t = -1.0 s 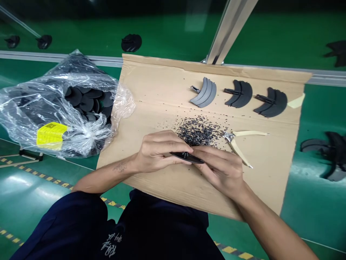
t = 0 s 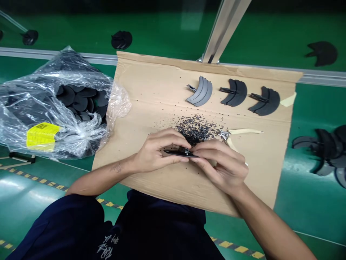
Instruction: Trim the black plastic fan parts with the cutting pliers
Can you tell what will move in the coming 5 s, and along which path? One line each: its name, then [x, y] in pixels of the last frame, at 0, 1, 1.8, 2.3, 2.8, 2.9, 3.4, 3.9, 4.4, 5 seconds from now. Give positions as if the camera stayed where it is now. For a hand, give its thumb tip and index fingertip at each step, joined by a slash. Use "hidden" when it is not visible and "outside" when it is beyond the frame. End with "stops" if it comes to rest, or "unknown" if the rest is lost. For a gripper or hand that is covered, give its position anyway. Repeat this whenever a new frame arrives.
cream-handled cutting pliers: [234, 139] [234, 139] [234, 138] [206, 144] [206, 145] [206, 145] [207, 142] [214, 141] [209, 165] [208, 148]
black plastic fan assembly: [181, 152] [178, 168] [173, 135] [176, 137] [175, 140] [175, 141] [173, 142] [173, 137] [186, 149] [184, 148]
left hand: [190, 160]/[191, 148] [187, 164]/[189, 164] [179, 132]/[180, 125] [183, 142]/[186, 133] [183, 148]/[187, 137] [183, 150]/[187, 139] [184, 149]/[193, 136] [182, 141]/[183, 129] [182, 145]/[192, 140] [182, 147]/[190, 140]
right hand: [192, 155]/[191, 155] [190, 164]/[191, 163] [230, 142]/[230, 123] [201, 149]/[199, 134] [200, 150]/[199, 134] [200, 150]/[199, 135] [202, 144]/[203, 129] [201, 145]/[207, 130] [201, 157]/[200, 147] [204, 148]/[199, 136]

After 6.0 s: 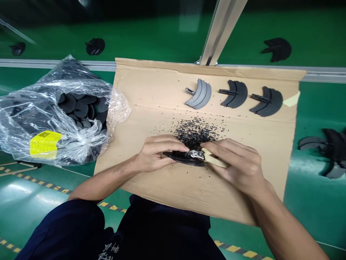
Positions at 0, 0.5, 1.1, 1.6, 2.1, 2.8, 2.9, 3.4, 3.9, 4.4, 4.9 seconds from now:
cream-handled cutting pliers: [208, 157] [210, 151] [218, 147] [211, 154] [229, 139] [239, 151] [235, 141] stops
black plastic fan assembly: [184, 157] [189, 159] [181, 165] [183, 166] [186, 157] [161, 48] [162, 46] [123, 46] stops
black crescent fan part: [278, 49] [278, 49] [278, 49] [278, 49] [278, 49] [278, 49] [278, 49] [261, 34] outside [188, 155] [198, 152]
black plastic disc: hidden hidden hidden hidden hidden hidden hidden hidden hidden [155, 135] [183, 149]
left hand: [184, 157]/[190, 151] [186, 159]/[197, 145] [182, 156]/[192, 150] [180, 157]/[183, 154] [179, 148]/[190, 140] [155, 55]/[156, 48] [149, 60]/[151, 53] [59, 125]/[72, 119] [84, 94]/[92, 97] [152, 139]/[149, 114] [189, 145]/[193, 136]
right hand: [205, 153]/[199, 145] [208, 147]/[205, 140] [213, 147]/[211, 136] [206, 153]/[202, 142] [222, 144]/[224, 133] [255, 127]/[247, 128] [268, 111]/[255, 116] [249, 12]/[260, 35] unknown

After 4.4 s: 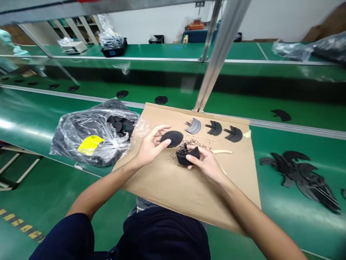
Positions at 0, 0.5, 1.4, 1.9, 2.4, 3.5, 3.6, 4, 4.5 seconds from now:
black crescent fan part: [188, 155] [193, 157] [194, 158] [196, 157] [194, 159] [188, 162] [188, 163] stops
black plastic disc: [172, 139] [185, 151] [186, 153] [183, 150] [187, 155] [184, 158] stops
left hand: [171, 139]/[170, 128] [188, 149]/[191, 143] [190, 152]/[187, 147] [187, 148]/[186, 142] [188, 153]/[195, 143] [190, 162]/[193, 153] [189, 160]/[194, 152] [188, 160]/[195, 151] [189, 161]/[193, 155]
right hand: [184, 155]/[184, 146] [189, 154]/[188, 150] [189, 155]/[191, 155] [192, 152]/[195, 153] [189, 154]/[192, 159] [192, 160]/[190, 160] [191, 160]/[189, 159] [192, 161]/[189, 160] [191, 162]/[188, 162]

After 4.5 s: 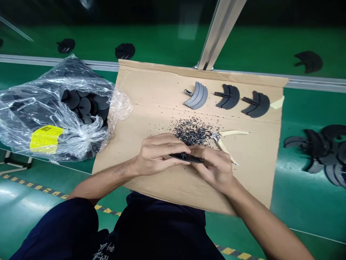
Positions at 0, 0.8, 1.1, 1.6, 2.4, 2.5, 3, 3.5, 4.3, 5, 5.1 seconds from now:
cream-handled cutting pliers: [224, 140] [224, 141] [216, 134] [201, 144] [207, 148] [207, 144] [213, 144] [213, 166] [210, 150] [211, 153] [210, 154]
black crescent fan part: [187, 157] [171, 140] [170, 139] [175, 142] [176, 148] [175, 147] [178, 142] [190, 154] [189, 153] [191, 156] [190, 157]
black plastic disc: [182, 156] [169, 140] [168, 139] [174, 142] [174, 148] [173, 147] [176, 142] [188, 152] [187, 151] [189, 155] [188, 156]
left hand: [188, 159]/[195, 151] [185, 145]/[186, 134] [184, 144]/[184, 133] [185, 148]/[188, 136] [187, 156]/[190, 143] [187, 155]/[192, 139] [188, 146]/[188, 136] [181, 146]/[193, 143] [180, 146]/[194, 143] [182, 149]/[197, 147] [182, 148]/[197, 146]
right hand: [191, 157]/[187, 158] [224, 146]/[225, 126] [216, 138]/[212, 123] [197, 152]/[196, 132] [201, 151]/[197, 141] [201, 148]/[199, 135] [195, 150]/[202, 135] [203, 161]/[200, 153] [206, 146]/[203, 138] [213, 145]/[204, 144] [209, 146]/[201, 146]

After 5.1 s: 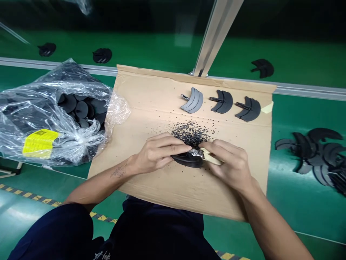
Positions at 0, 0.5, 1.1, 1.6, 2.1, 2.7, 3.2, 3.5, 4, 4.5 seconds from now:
cream-handled cutting pliers: [207, 155] [207, 153] [208, 154] [233, 142] [253, 152] [233, 148] stops
black crescent fan part: [188, 159] [188, 155] [189, 155] [184, 141] [167, 32] [132, 47] stops
black plastic disc: [185, 157] [186, 154] [187, 154] [181, 140] [165, 32] [130, 48] stops
black crescent fan part: [263, 68] [263, 68] [263, 68] [263, 68] [263, 68] [260, 53] [282, 74] [203, 135] [195, 146] [194, 147]
black plastic disc: hidden hidden hidden hidden hidden hidden hidden [104, 93] [185, 139] [179, 143]
left hand: [179, 150]/[193, 148] [180, 151]/[191, 146] [181, 154]/[193, 149] [181, 140]/[183, 135] [166, 47]/[168, 40] [81, 96]/[87, 104] [81, 104]/[90, 100] [99, 90]/[104, 94] [182, 145]/[189, 139] [184, 145]/[186, 131]
right hand: [206, 148]/[198, 148] [204, 147]/[201, 141] [205, 148]/[198, 146] [223, 144]/[226, 135] [244, 142]/[239, 130] [249, 56]/[251, 54] [283, 64]/[290, 64] [193, 141]/[200, 123] [191, 150]/[193, 140] [188, 151]/[191, 144]

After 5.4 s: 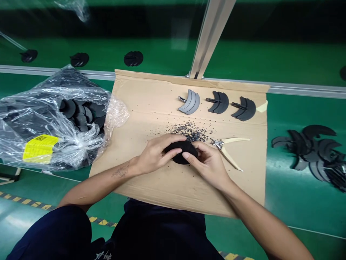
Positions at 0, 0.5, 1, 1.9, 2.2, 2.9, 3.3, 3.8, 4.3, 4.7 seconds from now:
cream-handled cutting pliers: [227, 148] [227, 148] [227, 148] [227, 148] [227, 148] [227, 148] [227, 148] [223, 146] [196, 146] [196, 147]
black crescent fan part: [187, 152] [179, 154] [179, 157] [178, 158] [179, 158] [173, 176] [179, 155] [167, 146] [170, 142] [171, 145]
black plastic disc: [177, 150] [174, 153] [174, 156] [174, 156] [175, 158] [172, 175] [178, 154] [167, 145] [169, 142] [169, 145]
left hand: [181, 149]/[187, 139] [184, 160]/[185, 148] [181, 160]/[187, 150] [181, 162]/[186, 153] [172, 152]/[184, 155] [181, 175]/[179, 173] [176, 163]/[189, 154] [176, 148]/[179, 140] [176, 148]/[179, 138] [177, 152]/[181, 142]
right hand: [182, 151]/[185, 153] [184, 157]/[182, 157] [186, 158]/[182, 159] [184, 160]/[181, 161] [181, 159]/[180, 160] [184, 170]/[180, 168] [186, 158]/[185, 156] [221, 151]/[221, 134] [193, 150]/[191, 141] [193, 154]/[192, 141]

